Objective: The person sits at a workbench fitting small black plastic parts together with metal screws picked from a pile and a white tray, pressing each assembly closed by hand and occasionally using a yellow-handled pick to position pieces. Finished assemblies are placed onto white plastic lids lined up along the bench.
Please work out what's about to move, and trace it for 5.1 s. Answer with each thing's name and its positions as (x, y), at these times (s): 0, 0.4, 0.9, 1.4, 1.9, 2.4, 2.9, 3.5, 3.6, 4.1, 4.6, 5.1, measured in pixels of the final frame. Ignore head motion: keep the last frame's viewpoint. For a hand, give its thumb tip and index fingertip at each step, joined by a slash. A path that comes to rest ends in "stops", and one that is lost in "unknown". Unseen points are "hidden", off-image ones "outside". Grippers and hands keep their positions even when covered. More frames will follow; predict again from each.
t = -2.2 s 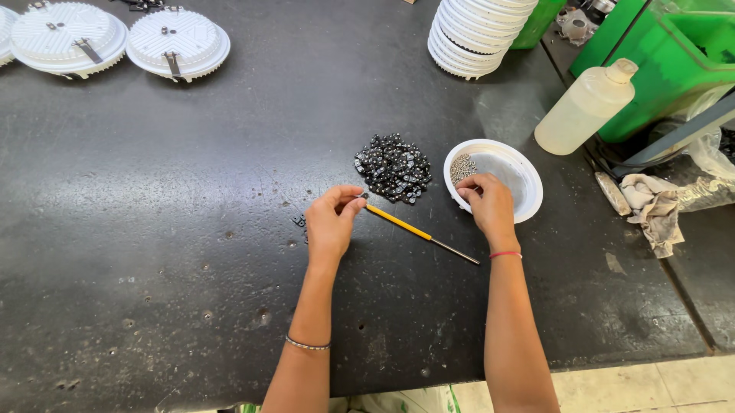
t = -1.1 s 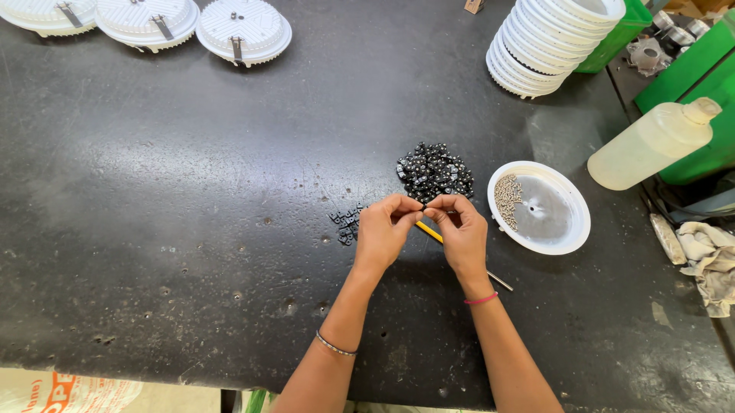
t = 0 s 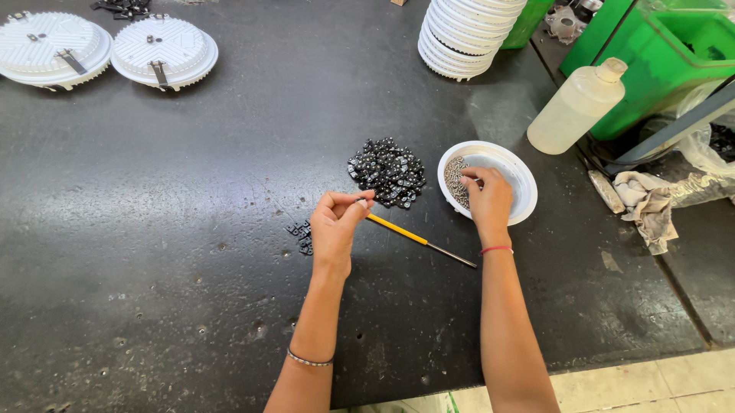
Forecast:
small black plastic part: (363, 201) (368, 198) (371, 196) (378, 196) (372, 199) (373, 198) (371, 196) (381, 199) (382, 201) (386, 206) (387, 207) hidden
left hand: (361, 202)/(356, 198) (368, 201)/(365, 197) (370, 200)/(369, 196) (377, 201)/(377, 195) (368, 201)/(368, 198) (367, 200)/(367, 197) (368, 202)/(369, 195) (381, 206)/(378, 201) (383, 207)/(378, 202) (384, 210)/(380, 205) (387, 213)/(379, 206) (292, 198)/(290, 195)
right hand: (463, 180)/(464, 172) (455, 191)/(455, 186) (464, 187)/(463, 184) (405, 191)/(409, 179) (385, 207)/(382, 199) (385, 205)/(382, 197) (385, 202)/(382, 197) (389, 200)/(390, 196) (390, 201)/(391, 197) (398, 206)/(389, 199) (392, 207)/(387, 202) (428, 150)/(427, 141)

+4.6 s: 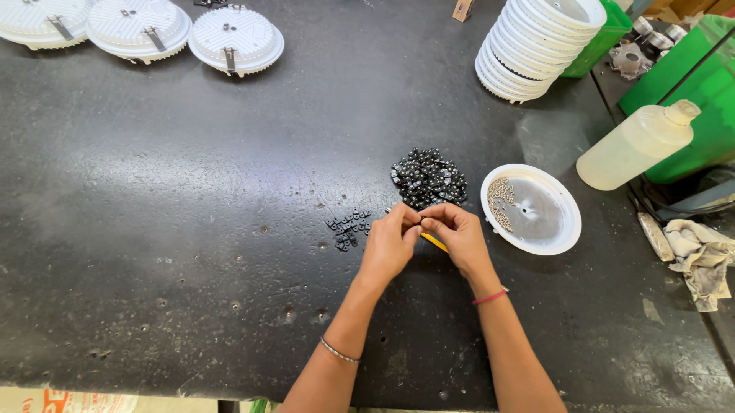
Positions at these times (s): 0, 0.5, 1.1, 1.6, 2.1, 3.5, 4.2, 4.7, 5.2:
small black plastic part: hidden hidden hidden hidden (360, 200) (427, 224) (407, 210) (410, 208) (417, 212)
left hand: (420, 227)/(414, 218) (330, 197)/(328, 194) (362, 213)/(350, 211) (354, 222)/(347, 218) (360, 206)/(357, 196) (422, 227)/(422, 220) (406, 215)/(402, 210) (405, 213)/(406, 206) (413, 220)/(414, 210)
right hand: (425, 221)/(421, 215) (471, 170)/(471, 161) (518, 179)/(518, 173) (510, 207)/(511, 201) (499, 208)/(500, 206) (434, 225)/(431, 217) (499, 206)/(502, 195) (491, 220)/(492, 211) (501, 210)/(505, 208)

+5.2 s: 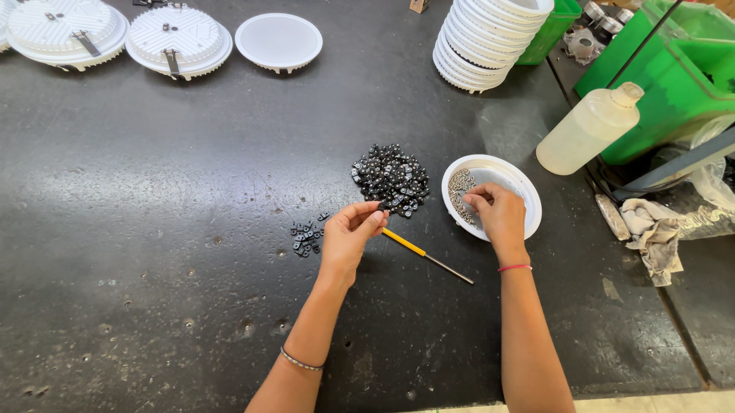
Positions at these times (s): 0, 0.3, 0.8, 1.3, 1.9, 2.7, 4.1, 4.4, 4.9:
small black plastic part: hidden hidden hidden hidden hidden hidden hidden (319, 204) (360, 206)
left hand: (379, 215)/(380, 204) (380, 215)/(381, 206) (378, 216)/(379, 211) (373, 214)/(372, 209) (383, 216)/(383, 212) (388, 223)/(385, 219) (329, 220)/(324, 215) (319, 208)/(314, 206) (357, 211)/(357, 202)
right hand: (467, 199)/(471, 196) (468, 190)/(472, 191) (392, 217)/(396, 211) (391, 218)/(390, 209) (398, 213)/(396, 208) (401, 217)/(397, 210) (496, 189)/(498, 183) (475, 207)/(475, 198) (465, 208)/(464, 204)

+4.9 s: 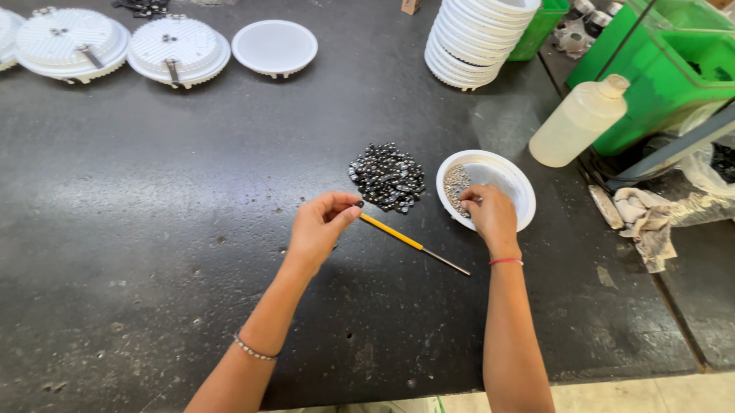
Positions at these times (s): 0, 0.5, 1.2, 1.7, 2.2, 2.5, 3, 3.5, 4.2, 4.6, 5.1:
small black plastic part: (359, 204) (363, 217) (378, 223) (380, 226) (374, 218) (370, 215) (357, 217) (362, 213) (363, 210) (376, 216) (378, 221)
left hand: (357, 210)/(357, 201) (361, 225)/(360, 216) (373, 229)/(371, 223) (372, 230)/(372, 224) (370, 224)/(369, 218) (362, 221)/(362, 215) (354, 221)/(353, 216) (360, 218)/(359, 207) (366, 217)/(364, 213) (373, 225)/(372, 219) (377, 227)/(372, 221)
right hand: (464, 204)/(463, 200) (406, 207)/(404, 201) (384, 227)/(386, 221) (387, 227)/(384, 220) (413, 207)/(409, 200) (450, 207)/(459, 200) (467, 199)/(468, 193) (461, 196)/(460, 193) (442, 190)/(442, 185) (387, 219)/(387, 215) (386, 220)/(387, 216)

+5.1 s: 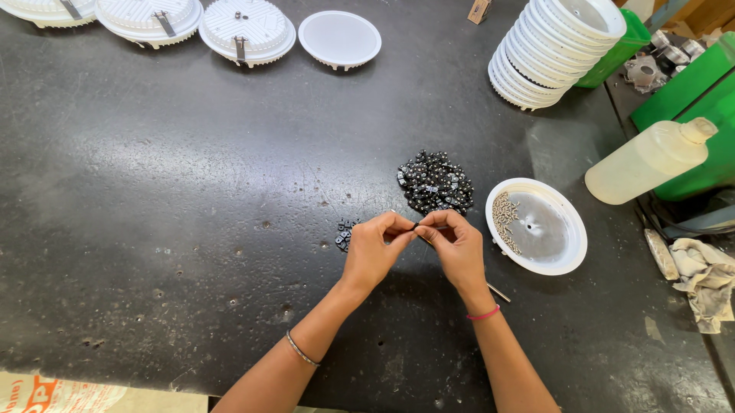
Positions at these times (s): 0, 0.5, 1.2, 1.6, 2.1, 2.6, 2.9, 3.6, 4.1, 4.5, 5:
small black plastic part: hidden hidden hidden hidden hidden (377, 210) (386, 215) (407, 223) (410, 227) (414, 233) (394, 214)
left hand: (412, 234)/(408, 227) (414, 237)/(412, 231) (348, 195)/(344, 190) (344, 209)/(341, 205) (353, 225)/(349, 222) (374, 213)/(371, 204) (381, 220)/(381, 208) (400, 227)/(401, 219) (404, 230)/(404, 224) (406, 235)/(408, 228) (389, 216)/(386, 210)
right hand: (421, 228)/(424, 223) (425, 233)/(422, 227) (478, 203)/(478, 197) (507, 198)/(508, 195) (540, 208)/(544, 202) (503, 231)/(505, 221) (502, 229)/(503, 222) (416, 228)/(416, 223) (416, 231)/(416, 221) (421, 232)/(416, 227) (498, 210)/(500, 203)

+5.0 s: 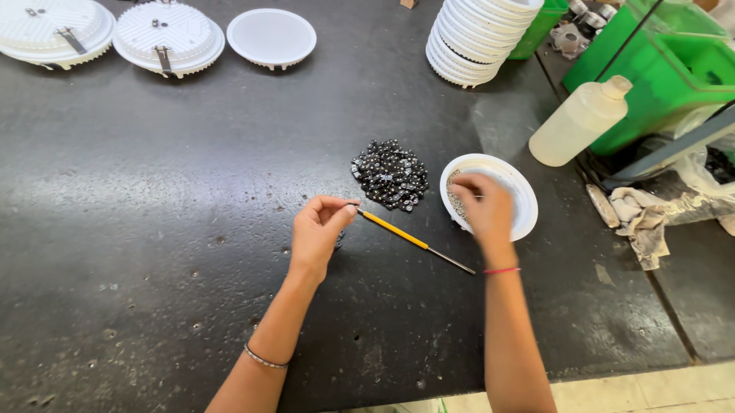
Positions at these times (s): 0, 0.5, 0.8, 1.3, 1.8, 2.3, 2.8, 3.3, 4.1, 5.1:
small black plastic part: (355, 206) (359, 208) (363, 206) (368, 208) (377, 215) (378, 220) (379, 225) hidden hidden hidden
left hand: (350, 209)/(346, 205) (356, 214)/(357, 203) (358, 212)/(361, 204) (365, 216)/(365, 209) (372, 222)/(371, 217) (372, 227)/(371, 220) (374, 232)/(373, 224) (306, 199)/(303, 195) (322, 236)/(319, 228) (343, 219)/(340, 208)
right hand: (455, 187)/(456, 180) (468, 209)/(469, 204) (469, 207)/(470, 201) (452, 188)/(453, 182) (383, 219)/(385, 213) (384, 223)/(384, 212) (383, 227)/(380, 221) (431, 188)/(431, 180) (471, 175)/(473, 171) (461, 206)/(462, 200)

